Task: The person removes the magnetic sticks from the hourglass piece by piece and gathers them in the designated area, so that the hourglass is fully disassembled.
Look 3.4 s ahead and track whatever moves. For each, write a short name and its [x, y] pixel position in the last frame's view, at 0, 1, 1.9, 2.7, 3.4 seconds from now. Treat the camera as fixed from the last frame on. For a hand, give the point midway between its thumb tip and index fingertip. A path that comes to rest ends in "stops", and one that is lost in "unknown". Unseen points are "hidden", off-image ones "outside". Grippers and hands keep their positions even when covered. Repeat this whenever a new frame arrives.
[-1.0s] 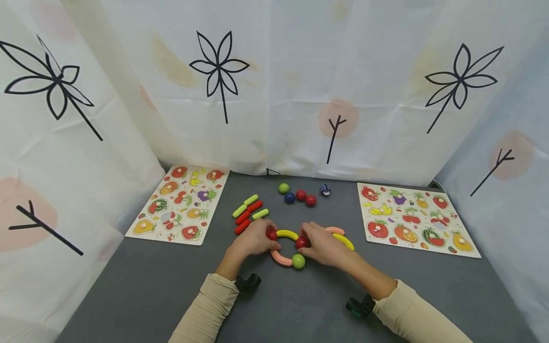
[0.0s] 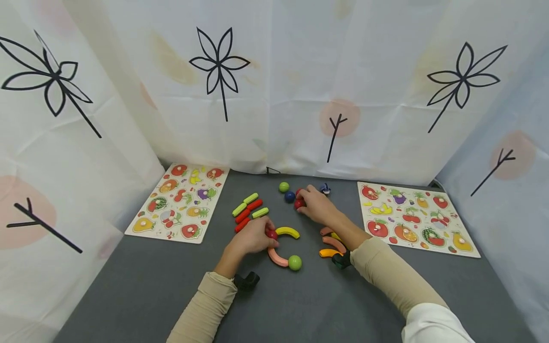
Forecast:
red magnetic ball: [271, 233] [271, 235] [276, 227] [306, 209] [306, 210]
yellow curved magnetic stick: [288, 231] [310, 218] [306, 244] [306, 244] hidden
left hand: [275, 239] [275, 241] [279, 230] [275, 259] [273, 264]
right hand: [297, 205] [310, 223] [280, 234] [306, 215] unknown

